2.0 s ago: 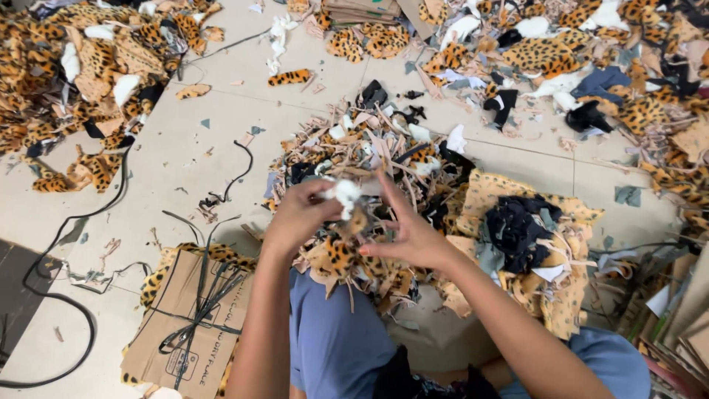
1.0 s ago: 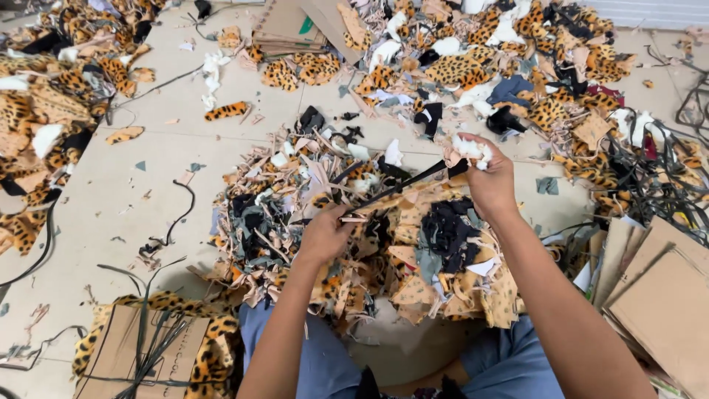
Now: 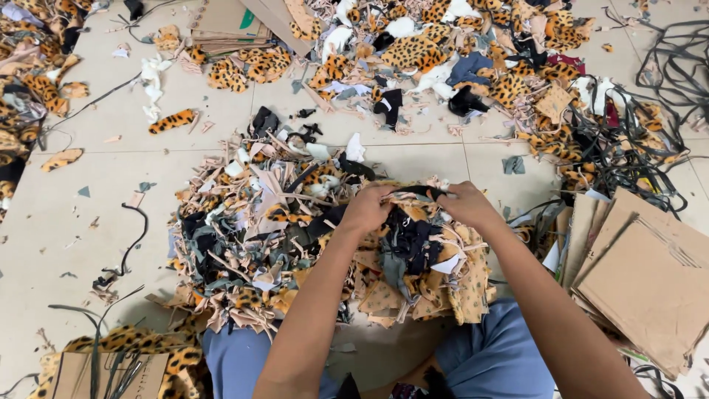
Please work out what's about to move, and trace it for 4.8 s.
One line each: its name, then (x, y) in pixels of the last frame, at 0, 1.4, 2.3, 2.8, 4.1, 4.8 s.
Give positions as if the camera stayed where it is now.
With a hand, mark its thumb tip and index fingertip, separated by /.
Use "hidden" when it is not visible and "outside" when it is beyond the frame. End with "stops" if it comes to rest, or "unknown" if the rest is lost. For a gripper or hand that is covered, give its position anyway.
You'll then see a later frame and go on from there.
white fluffy fabric scrap: hidden (437, 194) (417, 200) stops
long black and tan fabric strip: (418, 193) hidden (351, 216) (372, 228) (395, 222) (412, 231)
long leopard-print fur piece: hidden hidden (318, 253) (403, 276) (411, 272) (416, 286)
left hand: (389, 204)/(396, 187) (388, 222)/(395, 213) (312, 229)/(309, 215) (395, 252)/(394, 251) (386, 233)/(385, 230) (428, 294)/(412, 281)
right hand: (435, 202)/(438, 198) (401, 228)/(395, 205) (391, 245)/(392, 211) (397, 236)/(393, 212) (402, 237)/(399, 207) (441, 266)/(426, 235)

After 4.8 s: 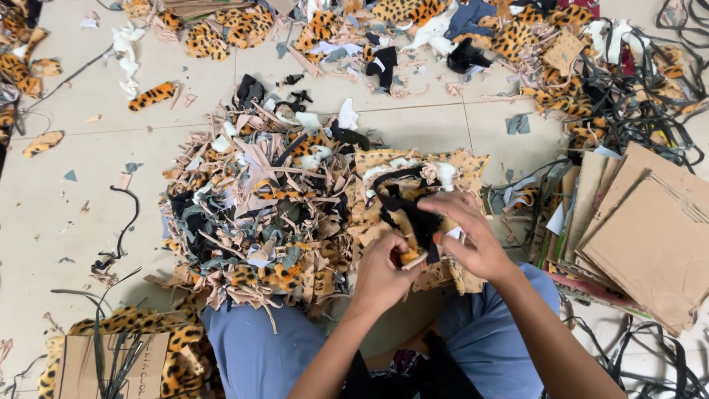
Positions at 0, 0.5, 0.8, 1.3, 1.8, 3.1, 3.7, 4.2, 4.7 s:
long leopard-print fur piece: (411, 257) (417, 257) (413, 260) (434, 231) (437, 177) (417, 162) (418, 162) (413, 159) (411, 167)
left hand: (424, 265)/(406, 253) (410, 244)/(410, 238) (399, 245)/(397, 247) (433, 206)/(432, 207) (429, 160)/(427, 150) (379, 153)/(375, 149) (369, 160)/(371, 158) (445, 186)/(441, 165) (451, 208)/(441, 181)
right hand: (436, 237)/(419, 205) (440, 250)/(433, 238) (443, 236)/(434, 229) (446, 205)/(428, 210) (450, 157)/(439, 162) (451, 163)/(455, 154) (462, 170)/(468, 157) (467, 165)/(473, 149) (460, 159)/(454, 143)

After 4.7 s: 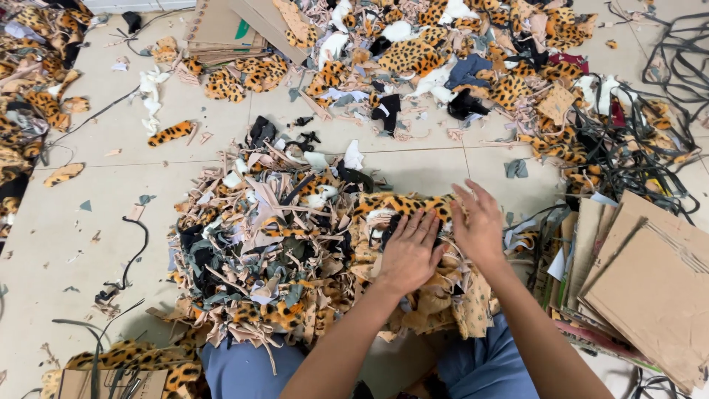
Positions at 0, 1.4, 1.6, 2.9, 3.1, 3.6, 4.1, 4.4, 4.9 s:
left hand: (449, 246)/(439, 219) (435, 247)/(436, 218) (415, 226)/(423, 209) (410, 314)/(409, 311) (411, 325)/(411, 311) (458, 328)/(462, 323) (453, 287)/(443, 285) (446, 287)/(448, 285) (391, 316)/(403, 309)
right hand: (457, 199)/(451, 184) (419, 236)/(422, 203) (421, 235)/(421, 201) (400, 248)/(402, 221) (403, 248)/(404, 221) (400, 243)/(402, 216) (397, 241)/(400, 214) (399, 237)/(400, 216) (397, 253)/(404, 223)

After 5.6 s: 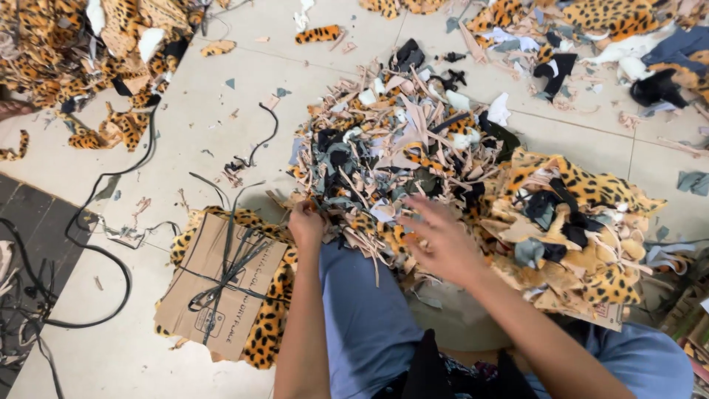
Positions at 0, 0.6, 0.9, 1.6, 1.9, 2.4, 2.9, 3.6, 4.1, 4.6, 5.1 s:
wide leopard-print fur piece: (304, 206) (333, 192) (395, 207) (444, 231) (462, 253) (553, 241) (563, 176) (583, 181) (564, 183) stops
narrow leopard-print fur piece: (377, 229) (377, 229) (377, 229) (377, 229) (377, 229) (377, 229) (377, 229) (377, 229) (377, 229) (377, 229) (393, 226)
left hand: (306, 212)/(311, 203) (343, 210)/(349, 214) (389, 239)/(392, 242) (391, 222)/(436, 242) (457, 247)/(455, 234) (546, 234)/(533, 217) (536, 161)/(530, 159) (576, 191)/(580, 173) (561, 201)/(564, 178) (455, 223)/(443, 202) (387, 224)/(376, 216)
right hand: (402, 236)/(390, 217) (384, 231)/(379, 213) (405, 210)/(412, 203) (462, 237)/(450, 214) (496, 281)/(481, 247) (591, 244)/(586, 237) (603, 177)/(615, 176) (583, 197)/(594, 176) (568, 206)/(582, 183) (556, 197)/(576, 169) (414, 249)/(406, 224)

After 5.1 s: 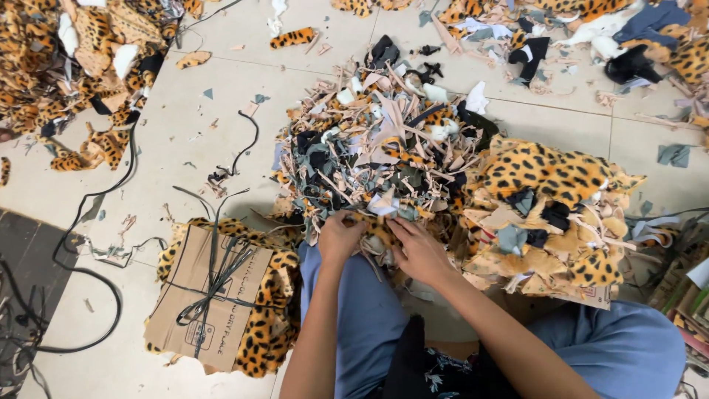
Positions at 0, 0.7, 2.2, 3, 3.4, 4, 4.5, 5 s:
narrow leopard-print fur piece: (373, 226) (381, 225) (546, 198) (521, 198) (540, 198) stops
small leopard-print fur scrap: hidden hidden (403, 225) (403, 225) (403, 225) (402, 213) (344, 162) (344, 162)
bunch of mixed fabric scraps: (377, 155) (377, 155) (377, 155) (377, 155) (377, 155) (377, 155) (377, 155) (387, 178)
left hand: (367, 225)/(356, 217) (376, 230)/(372, 202) (502, 191)/(506, 179) (535, 220)/(540, 205) (408, 234)/(389, 223) (401, 209)/(394, 193) (407, 260)/(415, 214) (391, 185)/(383, 157)
right hand: (395, 247)/(386, 222) (386, 239)/(390, 230) (600, 190)/(612, 165) (547, 199)/(554, 174) (548, 195)/(557, 172) (423, 241)/(416, 204) (432, 250)/(444, 214) (425, 253)/(446, 225)

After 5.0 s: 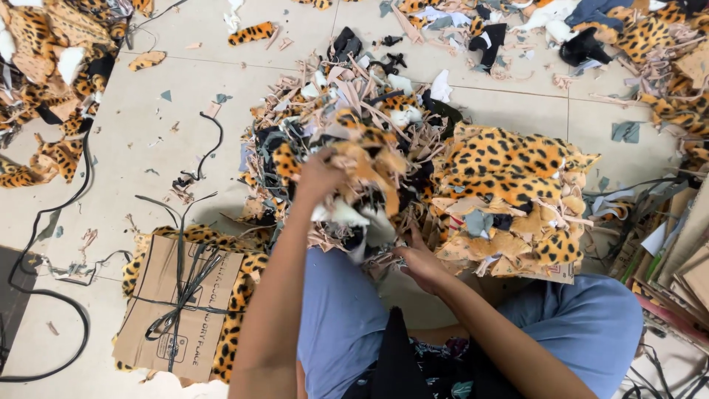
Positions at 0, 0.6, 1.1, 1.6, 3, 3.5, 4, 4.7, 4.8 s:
bunch of mixed fabric scraps: (349, 177) (336, 169) (337, 152) (333, 147) (309, 135) (319, 139) (310, 142) (318, 149) (318, 149)
left hand: (355, 184)/(345, 156) (275, 152)/(269, 152) (307, 168)/(304, 151) (346, 146)/(293, 119) (268, 176)/(279, 184) (258, 178)/(247, 176) (251, 145)/(249, 133) (294, 196)/(296, 198) (279, 197)/(286, 202)
right hand: (391, 250)/(411, 220) (391, 214)/(418, 191) (378, 150)/(422, 157) (308, 186)/(326, 168) (295, 144)/(297, 103) (308, 220)/(301, 191) (336, 192)/(326, 175) (342, 225)/(331, 203) (349, 232)/(340, 207)

